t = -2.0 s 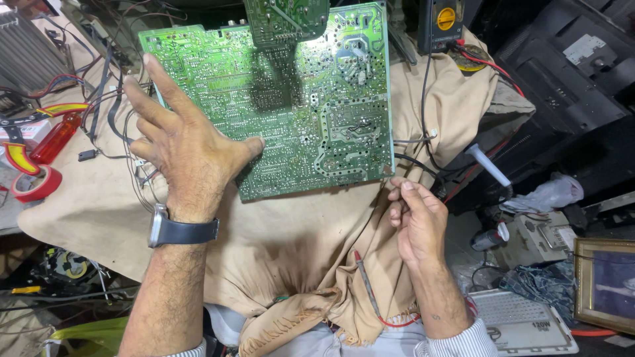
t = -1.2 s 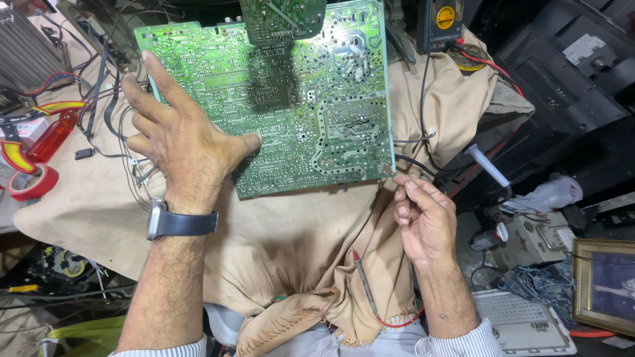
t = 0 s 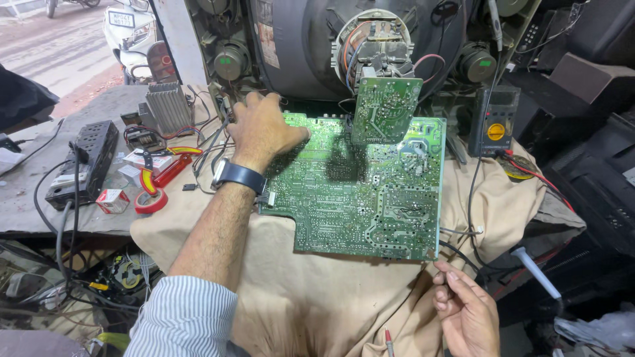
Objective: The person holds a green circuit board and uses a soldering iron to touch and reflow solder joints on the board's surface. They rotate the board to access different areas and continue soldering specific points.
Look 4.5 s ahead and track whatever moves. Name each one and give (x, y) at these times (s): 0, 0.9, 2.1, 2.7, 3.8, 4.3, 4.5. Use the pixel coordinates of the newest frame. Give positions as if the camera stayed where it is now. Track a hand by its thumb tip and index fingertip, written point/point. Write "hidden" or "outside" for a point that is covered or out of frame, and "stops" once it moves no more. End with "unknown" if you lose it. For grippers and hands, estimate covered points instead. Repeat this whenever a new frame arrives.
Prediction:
left hand: (303, 136)/(274, 101) (299, 135)/(271, 115) (296, 134)/(269, 114) (298, 136)/(270, 114) (302, 137)/(277, 117) (296, 135)/(279, 123) (290, 128)/(280, 123)
right hand: (454, 276)/(440, 264) (455, 280)/(442, 268) (458, 286)/(443, 270) (458, 290)/(442, 269) (459, 291)/(437, 266) (437, 288)/(431, 264) (436, 290)/(433, 261)

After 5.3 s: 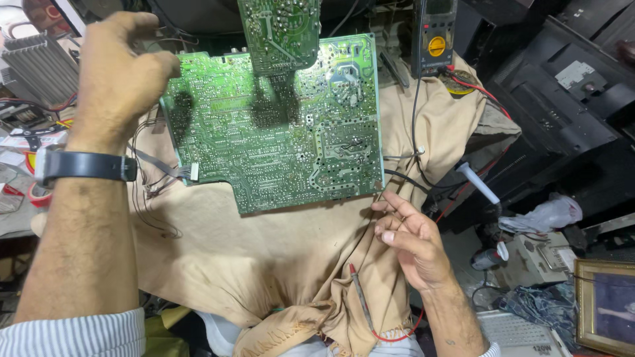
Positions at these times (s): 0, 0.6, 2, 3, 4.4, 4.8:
large green circuit board: (276, 124) (282, 132) (304, 138) (305, 139) hidden hidden
left hand: (169, 63)/(152, 18) (134, 81)/(121, 37) (152, 89)/(143, 69) (154, 101)/(145, 91) (18, 328)/outside (15, 332)/outside
right hand: (388, 235)/(384, 194) (429, 223)/(403, 191) (438, 225)/(414, 197) (433, 227)/(407, 195) unknown

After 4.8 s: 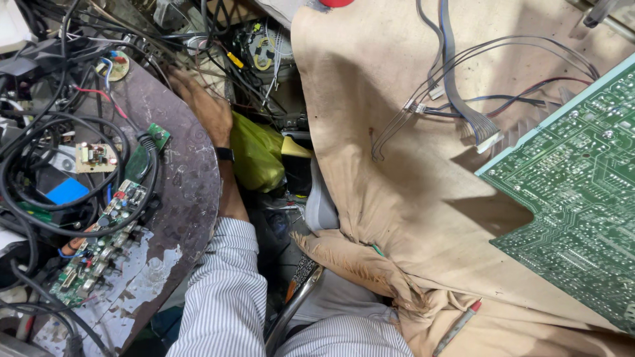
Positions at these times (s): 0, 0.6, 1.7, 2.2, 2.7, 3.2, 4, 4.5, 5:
large green circuit board: hidden (625, 192) outside outside outside outside outside outside outside
left hand: (214, 85)/(156, 46) (226, 102)/(201, 91) (595, 99)/outside (578, 118)/outside (569, 127)/outside (563, 135)/outside (570, 130)/outside (568, 124)/outside (563, 118)/outside

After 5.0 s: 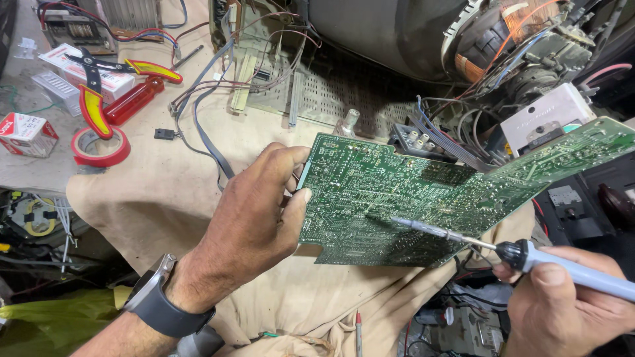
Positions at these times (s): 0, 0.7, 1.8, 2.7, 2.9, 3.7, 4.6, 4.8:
large green circuit board: (407, 205) (396, 200) stops
soldering iron with light blue handle: (526, 256) (495, 240) (500, 269) (485, 264) stops
right hand: (551, 267)/(547, 267) (517, 243)/(513, 239) (509, 267)/(519, 250) (504, 275)/(518, 268) (500, 280)/(517, 273) stops

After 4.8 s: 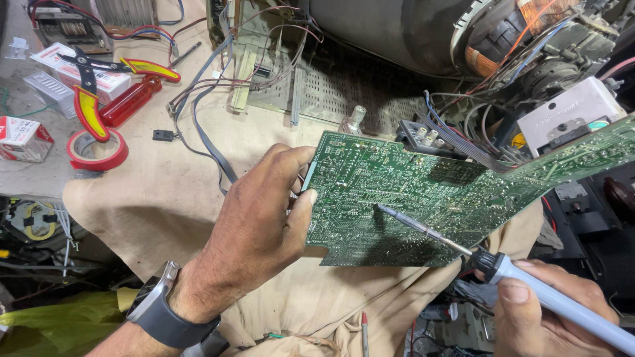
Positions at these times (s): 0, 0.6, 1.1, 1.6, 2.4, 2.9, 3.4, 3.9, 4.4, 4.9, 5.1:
soldering iron with light blue handle: (497, 268) (503, 268) (511, 275) (497, 267) (515, 266) (508, 287) (473, 307) (405, 298) (401, 289) (401, 288) (402, 294)
left hand: (308, 200)/(314, 149) (310, 198)/(316, 150) (312, 197)/(317, 152) (310, 197)/(316, 151) (314, 181)/(309, 123) (313, 182)/(311, 129) (314, 182)/(313, 135) stops
right hand: (512, 279)/(528, 272) (524, 280)/(533, 267) (532, 291)/(539, 284) (515, 278)/(522, 269) (535, 278)/(536, 274) (520, 301)/(535, 284) (493, 329)/(493, 303) (401, 306)/(422, 306) (392, 296)/(406, 303) stops

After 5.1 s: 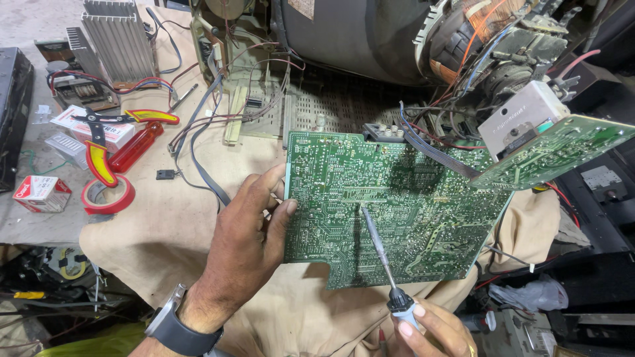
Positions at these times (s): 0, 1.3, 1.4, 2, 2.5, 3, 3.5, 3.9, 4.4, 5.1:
soldering iron with light blue handle: (404, 308) (409, 311) (409, 310) (537, 309) (520, 244) (502, 237) (489, 271) (536, 252) (529, 264) (502, 267)
left hand: (292, 205)/(288, 162) (293, 206)/(288, 163) (293, 206)/(289, 162) (296, 212)/(290, 173) (296, 218)/(287, 187) (295, 218)/(284, 186) (295, 218)/(285, 186) (294, 219)/(284, 186) (297, 217)/(286, 184) (297, 217)/(287, 182)
right hand: (394, 313)/(402, 319) (403, 315)/(413, 323) (408, 321)/(420, 325) (550, 322)/(533, 305) (560, 258)/(537, 249) (533, 243)/(524, 244) (498, 267)/(502, 268) (571, 268)/(556, 274) (565, 278)/(552, 283) (534, 272)/(526, 268)

